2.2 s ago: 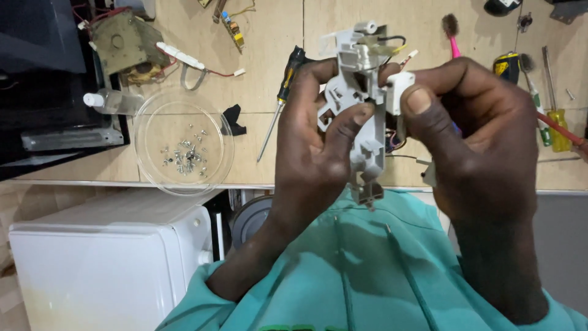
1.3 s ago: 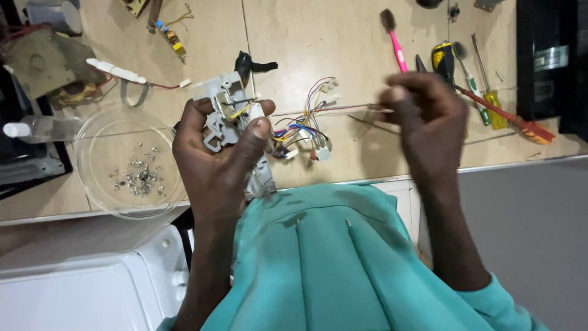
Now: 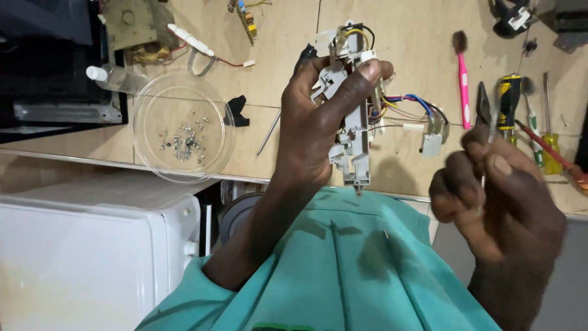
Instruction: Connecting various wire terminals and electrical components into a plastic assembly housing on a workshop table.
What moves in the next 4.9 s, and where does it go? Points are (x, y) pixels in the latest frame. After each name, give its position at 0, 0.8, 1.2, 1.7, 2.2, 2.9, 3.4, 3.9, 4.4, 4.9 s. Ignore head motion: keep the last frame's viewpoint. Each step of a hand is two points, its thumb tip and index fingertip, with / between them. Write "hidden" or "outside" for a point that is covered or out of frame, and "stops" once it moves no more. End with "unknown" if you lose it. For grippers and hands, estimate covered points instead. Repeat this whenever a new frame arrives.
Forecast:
grey plastic latch housing: (353, 112) (346, 93) (369, 106) (300, 93) (284, 82) (284, 83) (297, 85) (328, 79) (344, 74) (352, 70)
multicolored wire harness with white switches: (409, 112) (390, 114) (393, 109) (347, 87) (347, 87) (333, 78) (357, 92) (363, 114) (363, 131) (361, 135)
thin metal rod: (490, 147) (418, 73) (441, 42) (426, 26) (418, 17) (382, 10) (434, 5) (457, 42) (397, 65) (385, 73)
left hand: (374, 67)/(357, 60) (378, 77)/(359, 61) (386, 61)/(375, 48) (302, 36)/(306, 36) (281, 32)/(287, 35) (278, 37)/(283, 41) (296, 38)/(295, 43) (322, 38)/(323, 37) (351, 54)/(351, 36) (341, 77)/(349, 59)
right hand: (498, 165)/(473, 157) (380, 92)/(399, 59) (389, 79)/(398, 72) (447, 71)/(452, 68) (398, 43)/(397, 39) (364, 42)/(361, 28) (403, 58)/(401, 44) (384, 101)/(404, 95) (354, 96)/(369, 84) (351, 94)/(364, 88)

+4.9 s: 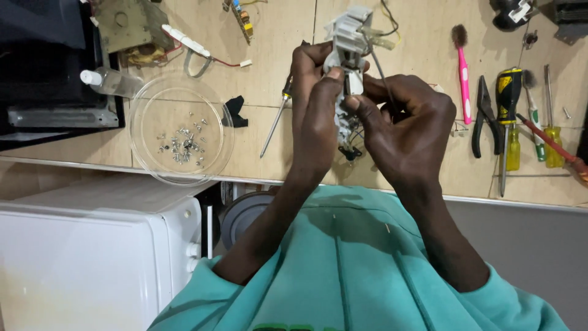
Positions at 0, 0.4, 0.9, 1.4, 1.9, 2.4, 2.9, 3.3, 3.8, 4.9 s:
grey plastic latch housing: (345, 69) (341, 68) (338, 68) (344, 66) (335, 67) (340, 68) (341, 70) (318, 76) (325, 74) (330, 72)
multicolored wire harness with white switches: (355, 138) (350, 137) (353, 137) (354, 132) (360, 124) (360, 119) (360, 121) (358, 108) (390, 116) (383, 114)
thin metal rod: (379, 72) (373, 64) (381, 62) (384, 57) (376, 56) (363, 84) (367, 75) (348, 111) (358, 99) hidden
left hand: (334, 77)/(342, 58) (331, 75)/(337, 54) (330, 74)/(333, 59) (337, 78)/(331, 60) (323, 74)/(337, 59) (331, 79)/(349, 61) (355, 89)/(360, 60) (329, 80)/(333, 49) (333, 82)/(333, 43) (358, 95)/(346, 43)
right hand: (345, 94)/(359, 87) (347, 92)/(355, 80) (343, 100)/(358, 90) (350, 90)/(356, 79) (352, 104)/(359, 111) (354, 100)/(363, 113) (359, 98)/(352, 103) (369, 118)/(377, 99) (361, 120)/(370, 102) (375, 115)/(372, 110)

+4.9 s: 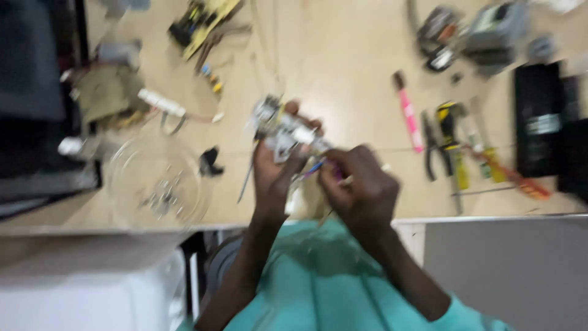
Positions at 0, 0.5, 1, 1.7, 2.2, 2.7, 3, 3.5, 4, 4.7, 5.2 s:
grey plastic latch housing: (287, 131) (284, 137) (285, 138) (293, 138) (283, 141) (278, 147) (280, 148) (286, 153) (303, 153) (312, 142) (313, 138)
multicolored wire harness with white switches: (326, 168) (315, 170) (311, 168) (332, 172) (336, 180) (372, 173) (371, 172) (371, 188) (369, 185) (348, 183) (347, 185)
thin metal rod: hidden (303, 161) (304, 157) (315, 145) (322, 156) (376, 138) (373, 139) (348, 151) (356, 140) (342, 143) (342, 152)
left hand: (311, 149)/(297, 106) (311, 147)/(296, 118) (312, 147)/(303, 124) (314, 156)/(308, 128) (308, 161)/(299, 120) (277, 159)/(284, 113) (280, 156)/(283, 109) (290, 156)/(288, 122) (301, 157)/(289, 139) (309, 156)/(303, 139) (311, 156)/(306, 141)
right hand: (330, 161)/(326, 158) (316, 168)/(316, 165) (315, 167)/(317, 167) (331, 167)/(332, 163) (328, 171)/(321, 165) (361, 163)/(362, 146) (358, 162)/(359, 146) (343, 169)/(343, 156) (339, 168)/(346, 151) (319, 168)/(329, 152) (325, 167)/(334, 155)

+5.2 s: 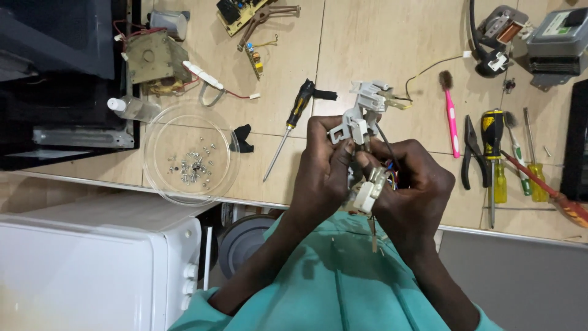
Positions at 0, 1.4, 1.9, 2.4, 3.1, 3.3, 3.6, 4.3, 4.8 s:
grey plastic latch housing: (356, 124) (355, 146) (341, 121) (357, 124) (360, 120) (352, 118) (339, 114) (335, 110) (336, 106)
multicolored wire harness with white switches: (384, 177) (400, 159) (418, 153) (452, 171) (451, 192) (442, 192) (439, 191) (418, 192) (405, 189)
thin metal rod: (384, 143) (404, 121) (417, 117) (449, 136) (445, 162) (435, 164) (432, 160) (406, 160) (394, 157)
left hand: (351, 143)/(348, 127) (350, 144)/(355, 112) (326, 115)/(349, 86) (339, 119)/(365, 87) (343, 136)/(376, 97) (336, 135)/(374, 99) (318, 124)/(356, 86) (310, 115)/(351, 91) (316, 119)/(344, 89)
right hand: (364, 155)/(375, 145) (375, 138)/(381, 132) (390, 143)/(399, 135) (418, 168)/(431, 156) (415, 192)/(426, 174) (407, 193)/(417, 172) (401, 191)/(410, 174) (384, 189)/(394, 172) (375, 179)/(383, 168)

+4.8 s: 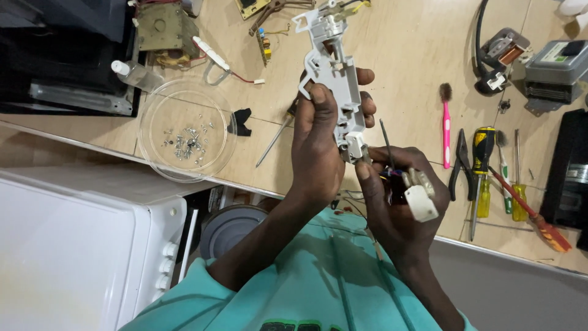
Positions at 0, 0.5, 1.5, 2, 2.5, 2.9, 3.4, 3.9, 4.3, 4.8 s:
grey plastic latch housing: (338, 85) (343, 80) (354, 66) (355, 69) (345, 77) (340, 80) (337, 80) (330, 74) (319, 69) (333, 59)
multicolored wire harness with white switches: (393, 177) (384, 183) (388, 184) (395, 190) (396, 185) (399, 182) (397, 176) (392, 169) (392, 162) (391, 164)
thin metal rod: (387, 144) (373, 155) (373, 164) (377, 174) (388, 160) (392, 157) (394, 148) (394, 139) (407, 138) (401, 122)
left hand: (317, 92)/(348, 71) (324, 91)/(361, 75) (357, 103)/(380, 76) (377, 129)/(384, 69) (375, 125)/(398, 81) (383, 141)/(402, 98) (379, 132)/(400, 100) (383, 137)/(390, 95) (373, 128)/(374, 95) (371, 123)/(368, 86)
right hand: (366, 163)/(375, 154) (367, 166)/(371, 159) (378, 158)/(386, 151) (383, 158)/(392, 158) (387, 156)/(396, 149) (380, 151)/(402, 160) (382, 146)/(397, 154) (379, 137)/(395, 146) (374, 142)/(389, 143) (372, 154)/(386, 136)

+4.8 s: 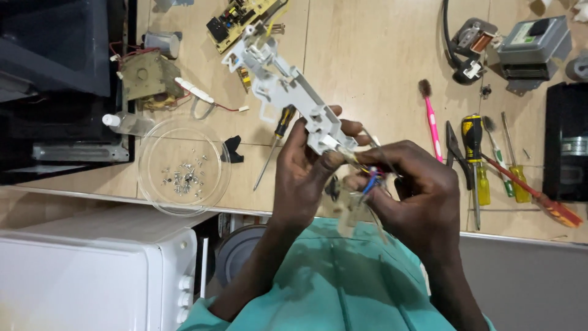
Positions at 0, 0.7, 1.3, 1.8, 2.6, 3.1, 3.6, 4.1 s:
grey plastic latch housing: (296, 95) (270, 98) (260, 99) (258, 97) (262, 96) (267, 105) (283, 106) (300, 98)
multicolored wire harness with white switches: (369, 181) (361, 162) (356, 161) (360, 159) (350, 158) (334, 158) (346, 165) (347, 169)
thin metal rod: (372, 140) (413, 154) (413, 154) (413, 154) (413, 154) (413, 154) hidden hidden
left hand: (339, 150)/(336, 111) (315, 142)/(307, 104) (303, 143)/(295, 105) (302, 143)/(293, 106) (302, 137)/(295, 103) (305, 145)/(303, 112) (316, 152)/(319, 119) (324, 150)/(332, 125)
right hand: (350, 175)/(361, 155) (438, 167)/(433, 157) (424, 165)/(426, 161) (458, 153)/(457, 147) (388, 194)/(399, 177) (337, 183)/(338, 180) (368, 145)/(379, 129) (362, 145)/(375, 125)

